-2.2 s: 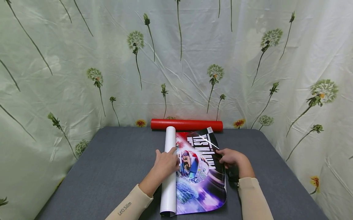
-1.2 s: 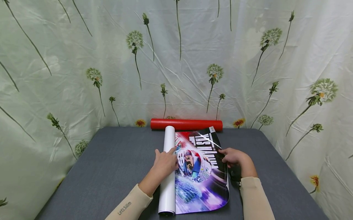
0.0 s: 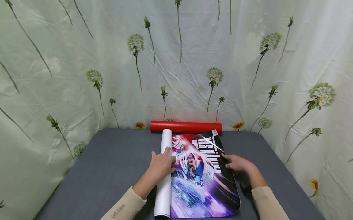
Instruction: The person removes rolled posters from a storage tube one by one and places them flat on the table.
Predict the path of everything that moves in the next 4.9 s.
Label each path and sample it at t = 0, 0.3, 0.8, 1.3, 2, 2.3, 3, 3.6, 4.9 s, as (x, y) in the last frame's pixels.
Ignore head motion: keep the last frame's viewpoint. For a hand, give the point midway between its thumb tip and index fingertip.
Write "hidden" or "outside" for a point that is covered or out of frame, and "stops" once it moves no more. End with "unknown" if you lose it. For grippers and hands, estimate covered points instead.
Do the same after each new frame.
left hand: (172, 169) (169, 168) (168, 169) (165, 167) stops
right hand: (223, 162) (223, 162) (223, 162) (223, 162) (225, 162) (225, 162) (225, 162) (227, 162) (231, 162)

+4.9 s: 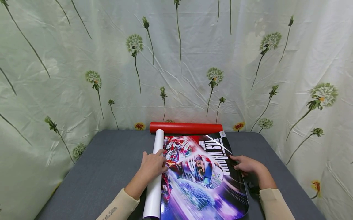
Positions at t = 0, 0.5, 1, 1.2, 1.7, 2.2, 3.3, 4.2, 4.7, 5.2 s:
right hand: (232, 163) (233, 163) (234, 163) (234, 163) (235, 163) (236, 163) (239, 163) (242, 163) stops

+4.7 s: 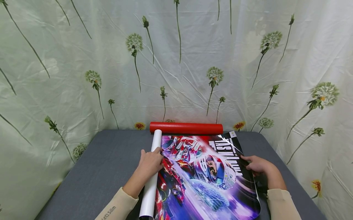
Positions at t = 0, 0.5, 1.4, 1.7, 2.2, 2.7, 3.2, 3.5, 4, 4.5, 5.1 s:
colorful racing poster: (200, 174) (199, 174) (199, 174) (199, 174) (198, 174) (199, 174) (199, 174) (198, 174) (197, 174) (194, 174) (192, 173)
left hand: (160, 165) (159, 167) (157, 165) (157, 167) (155, 167) (153, 165) (154, 167) (154, 166) (151, 158) (137, 158) (133, 160)

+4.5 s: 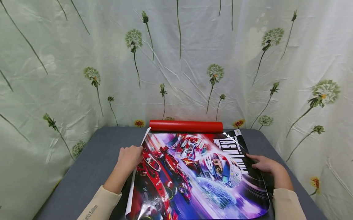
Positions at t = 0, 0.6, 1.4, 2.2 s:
colorful racing poster: (197, 172) (195, 171) (194, 155) (194, 148)
left hand: (139, 157) (135, 159) (126, 144) (121, 136)
right hand: (249, 162) (249, 162) (259, 149) (267, 146)

